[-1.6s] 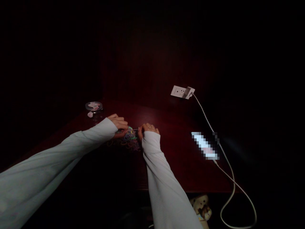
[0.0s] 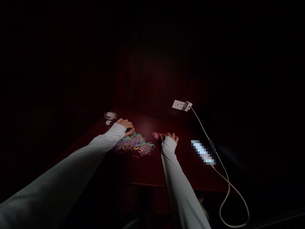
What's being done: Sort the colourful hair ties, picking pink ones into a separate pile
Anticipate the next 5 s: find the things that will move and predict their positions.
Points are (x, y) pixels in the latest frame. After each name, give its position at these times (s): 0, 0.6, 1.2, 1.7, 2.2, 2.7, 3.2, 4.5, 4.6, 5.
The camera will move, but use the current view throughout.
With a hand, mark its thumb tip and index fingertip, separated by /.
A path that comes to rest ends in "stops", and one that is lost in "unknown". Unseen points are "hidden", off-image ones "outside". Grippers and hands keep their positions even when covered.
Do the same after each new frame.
left hand: (132, 128)/(131, 131) (132, 126)/(130, 129) (131, 139)/(133, 139) (133, 142)/(133, 142) (136, 139)/(134, 140) (138, 135)/(137, 137) (139, 136)/(139, 137) (142, 137)/(142, 139) stops
right hand: (161, 134)/(160, 135) (161, 131)/(158, 135) (142, 144)/(141, 141) (141, 144)/(140, 142) (142, 143)/(141, 143) (143, 138)/(142, 138) (142, 139)/(141, 140) stops

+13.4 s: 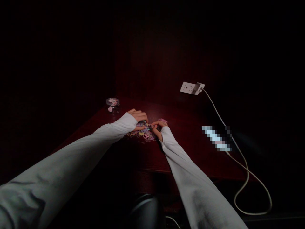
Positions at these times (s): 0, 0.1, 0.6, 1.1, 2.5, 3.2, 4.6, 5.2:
pink hair tie: hidden hidden hidden (150, 125) (151, 126) (152, 125) (154, 128) (156, 126)
right hand: (150, 126)/(149, 127) (150, 126)/(150, 127) (151, 124)/(149, 126) (149, 125)/(149, 127) (149, 126)/(150, 128) (151, 123)/(150, 130) (152, 127)/(154, 137) (156, 123)/(156, 131)

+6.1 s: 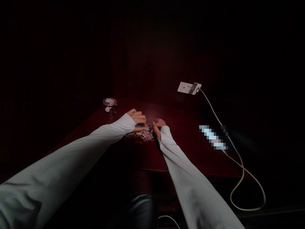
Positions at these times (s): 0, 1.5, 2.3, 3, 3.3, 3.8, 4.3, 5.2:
pink hair tie: (153, 125) (151, 125) (151, 125) (151, 125) (150, 125) (149, 125) (148, 127) (148, 129)
right hand: (151, 122)/(152, 133) (149, 122)/(148, 130) (148, 122)/(148, 129) (148, 122)/(148, 130) (148, 122)/(148, 130) (147, 124)/(148, 128) (146, 127)/(146, 128) (144, 128)/(148, 130)

